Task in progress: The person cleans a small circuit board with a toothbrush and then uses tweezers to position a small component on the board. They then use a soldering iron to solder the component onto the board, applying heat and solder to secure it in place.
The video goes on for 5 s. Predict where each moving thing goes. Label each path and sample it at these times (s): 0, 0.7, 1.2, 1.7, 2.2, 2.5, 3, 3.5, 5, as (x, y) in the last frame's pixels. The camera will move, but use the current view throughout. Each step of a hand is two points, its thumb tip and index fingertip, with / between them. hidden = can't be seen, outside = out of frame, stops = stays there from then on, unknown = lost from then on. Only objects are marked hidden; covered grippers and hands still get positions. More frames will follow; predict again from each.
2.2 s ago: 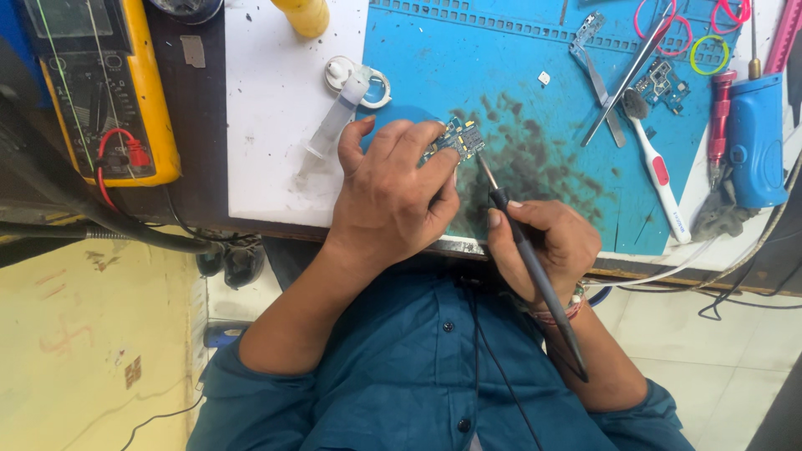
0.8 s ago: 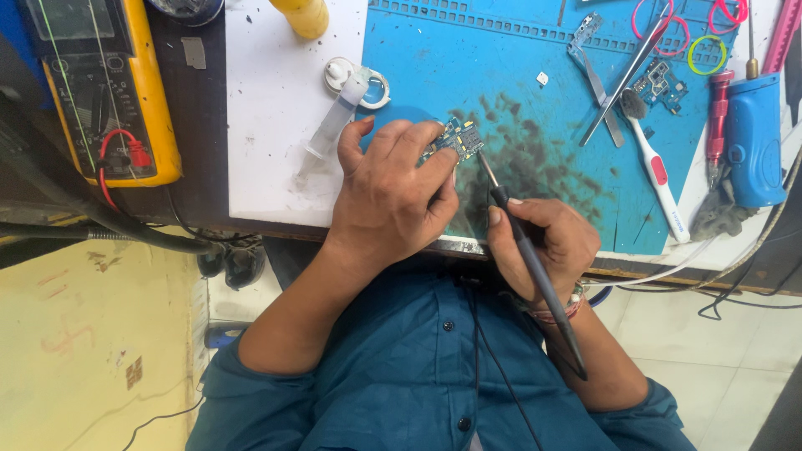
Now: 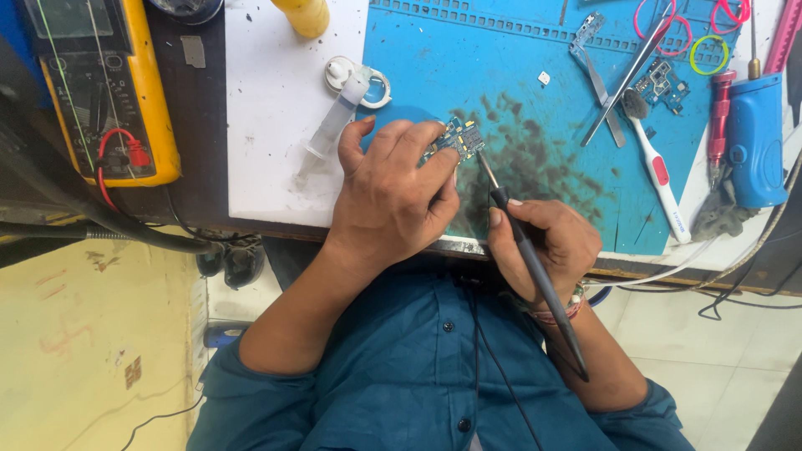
left hand: (451, 175)/(452, 155) (451, 175)/(452, 155) (450, 177)/(452, 156) (451, 178)/(453, 157) (452, 176)/(453, 157) (454, 177)/(453, 156) (445, 179)/(455, 136) (444, 180)/(451, 154) (447, 180)/(451, 160)

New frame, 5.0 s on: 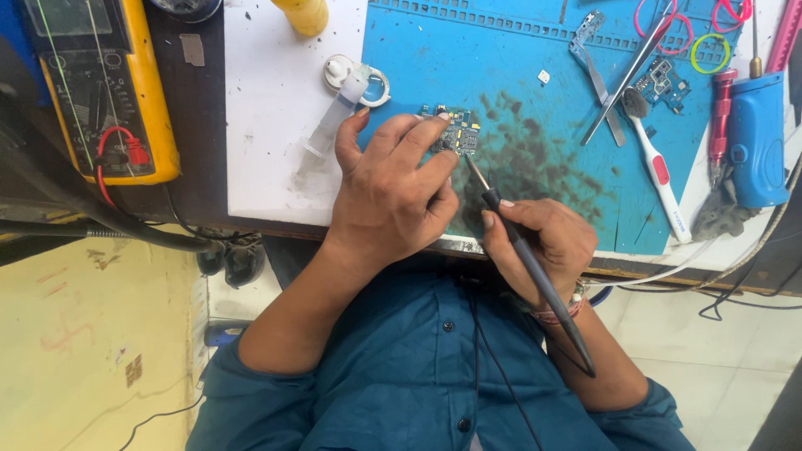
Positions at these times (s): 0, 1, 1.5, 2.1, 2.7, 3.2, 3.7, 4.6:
soldering iron: (524, 252) (525, 251) (524, 253) (523, 251) (537, 255) (575, 251) (539, 160) (539, 160)
long metal tweezers: (627, 79) (627, 79) (627, 79) (627, 79) (627, 79) (627, 79) (627, 79) (710, 185)
left hand: (445, 179)/(449, 159) (445, 179)/(449, 159) (445, 179)/(449, 159) (445, 180)/(449, 158) (443, 177)/(449, 153) (297, 103)/(254, 60) (243, 34)/outside outside
right hand: (488, 213)/(507, 206) (492, 211)/(510, 208) (491, 213)/(509, 208) (489, 213)/(506, 207) (508, 214)/(525, 210) (535, 204)/(552, 197) (587, 155)/(600, 165) (682, 179)/(685, 193)

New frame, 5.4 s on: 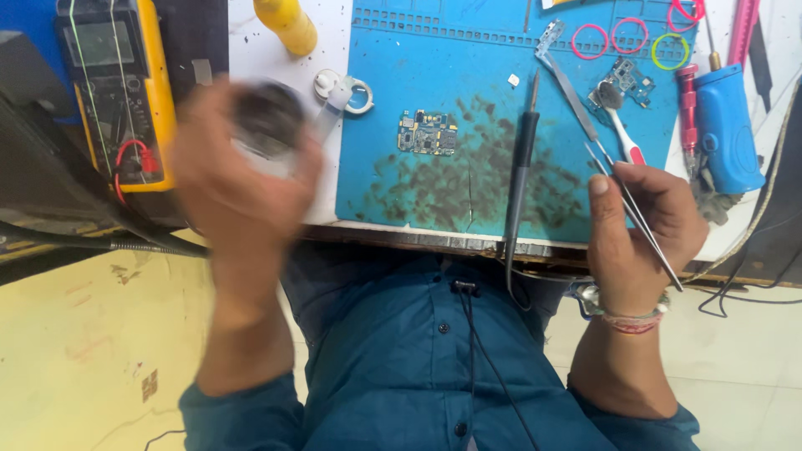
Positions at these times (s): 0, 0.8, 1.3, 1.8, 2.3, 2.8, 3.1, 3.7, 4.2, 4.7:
long metal tweezers: (635, 217) (532, 234) (526, 234) (533, 244) (532, 248) (521, 251) (517, 254) (505, 256) (507, 254) (497, 248)
small round tin: (267, 120) (435, 206) (437, 207) (442, 209) (450, 206) (455, 205) stops
left hand: (310, 136)/(242, 97) (470, 228)/(427, 177) (471, 232)/(431, 175) (464, 236)/(444, 170) (463, 237)/(456, 173) (462, 238)/(460, 177) (459, 238)/(458, 172) (458, 238)/(455, 170) (465, 229)/(446, 164) (465, 230)/(446, 164)
right hand: (601, 180)/(620, 174) (492, 224)/(501, 211) (486, 223)/(494, 212) (488, 235)/(496, 229) (492, 240)/(495, 232) (485, 251)/(485, 240) (480, 251)/(477, 240) (471, 247)/(474, 240) (475, 241)/(481, 234) (465, 233)/(467, 221)

